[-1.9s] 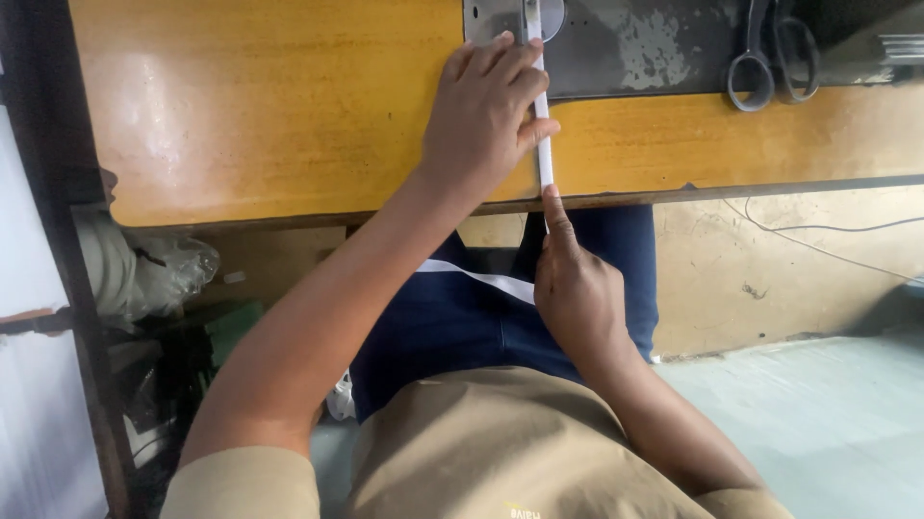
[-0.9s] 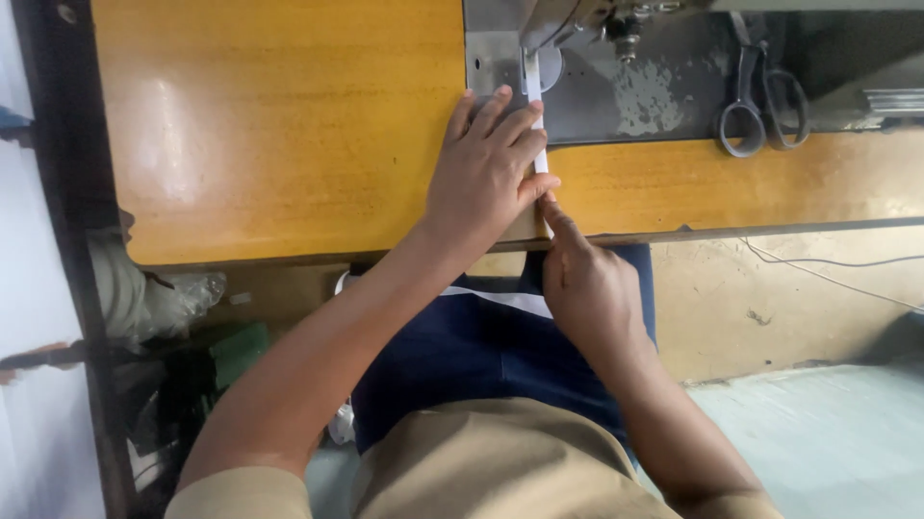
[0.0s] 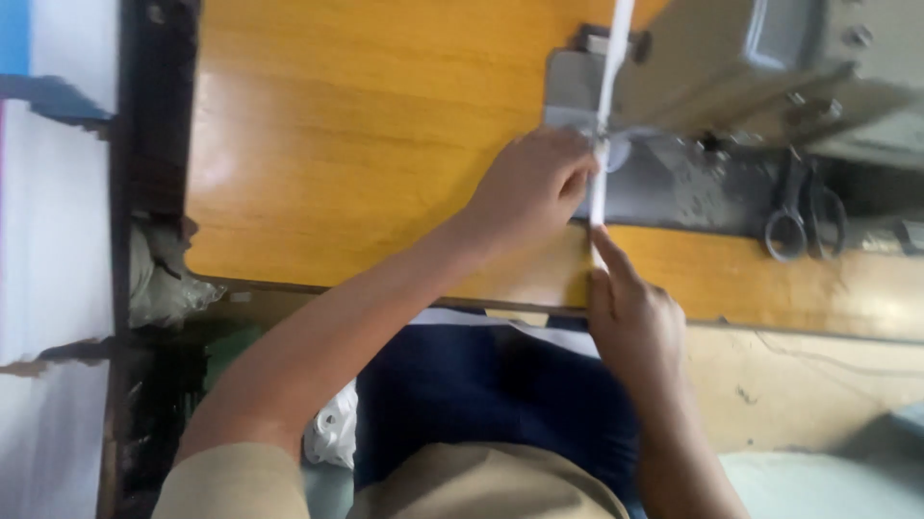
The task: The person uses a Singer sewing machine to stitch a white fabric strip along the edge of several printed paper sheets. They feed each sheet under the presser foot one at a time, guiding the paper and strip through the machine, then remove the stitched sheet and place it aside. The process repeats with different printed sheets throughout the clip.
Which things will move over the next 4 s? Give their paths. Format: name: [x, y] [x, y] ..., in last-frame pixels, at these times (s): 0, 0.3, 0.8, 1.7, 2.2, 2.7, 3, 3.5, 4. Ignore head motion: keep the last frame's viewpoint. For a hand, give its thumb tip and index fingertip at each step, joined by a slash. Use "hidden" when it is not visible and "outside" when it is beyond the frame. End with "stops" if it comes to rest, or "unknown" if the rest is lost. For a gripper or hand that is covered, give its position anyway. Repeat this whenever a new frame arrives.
white fabric strip: [598, 202] [602, 219] [600, 208] [609, 226] [608, 204] [601, 204] [601, 206] [568, 232] [568, 232]
black-handled scissors: [801, 206] [784, 193] [805, 60] hidden hidden [696, 100] [682, 89] outside [783, 200]
left hand: [582, 171]/[581, 181] outside [628, 35]/[609, 40] [667, 34]/[638, 32] [647, 63]/[627, 48] [636, 59]/[624, 47] [632, 61]/[632, 46] outside outside
right hand: [598, 276]/[593, 229] [760, 222]/[781, 189] [780, 222]/[769, 221] unknown

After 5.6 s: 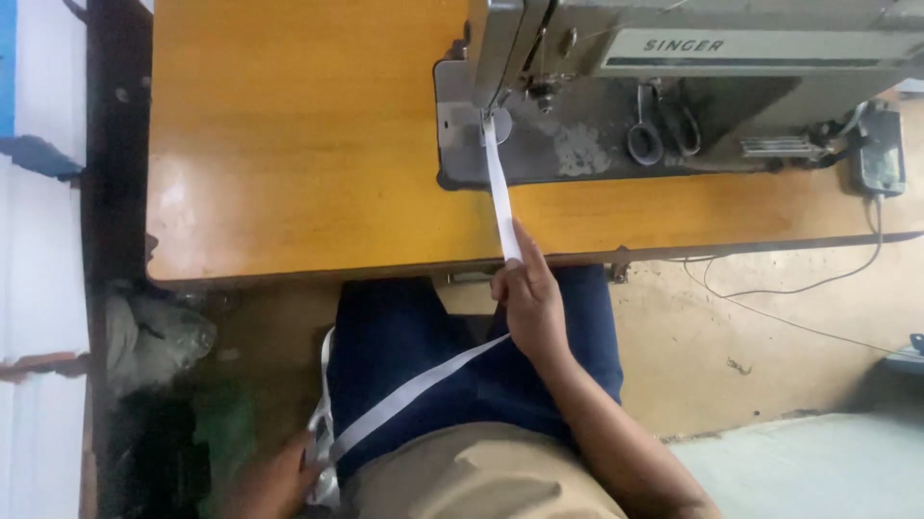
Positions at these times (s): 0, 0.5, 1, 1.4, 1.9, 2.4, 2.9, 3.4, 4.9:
white fabric strip: [508, 238] [506, 225] [504, 230] [504, 234] [502, 224] [498, 206] [505, 225] [503, 231] [494, 243]
right hand: [515, 264]/[515, 222] [507, 277]/[511, 230] [507, 283]/[507, 234] [512, 289]/[508, 252] [512, 303]/[506, 259] [509, 308]/[503, 261] [510, 310]/[508, 266] [497, 319]/[503, 275] [508, 315]/[517, 268]

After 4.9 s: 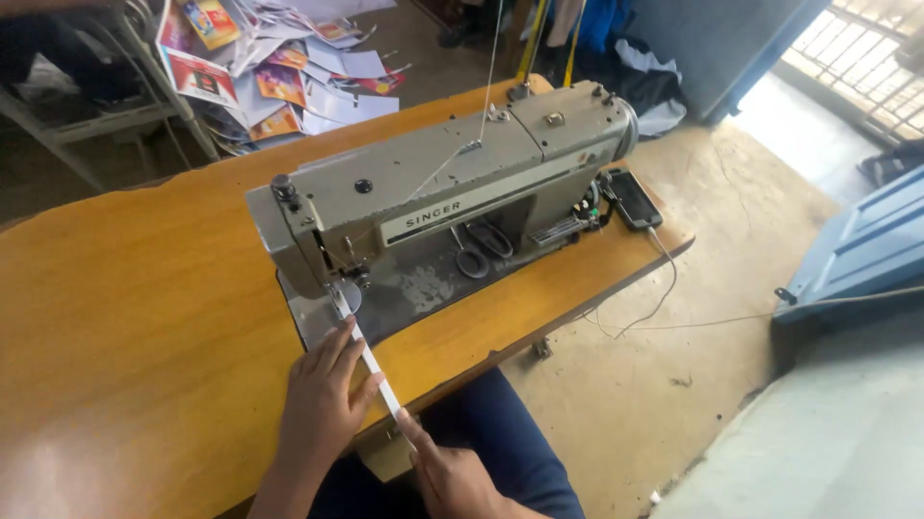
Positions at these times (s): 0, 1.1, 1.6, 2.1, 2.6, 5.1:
left hand: [380, 378]/[363, 345] [391, 395]/[377, 370] [387, 376]/[368, 347] [395, 391]/[378, 365] [390, 400]/[366, 373] unknown

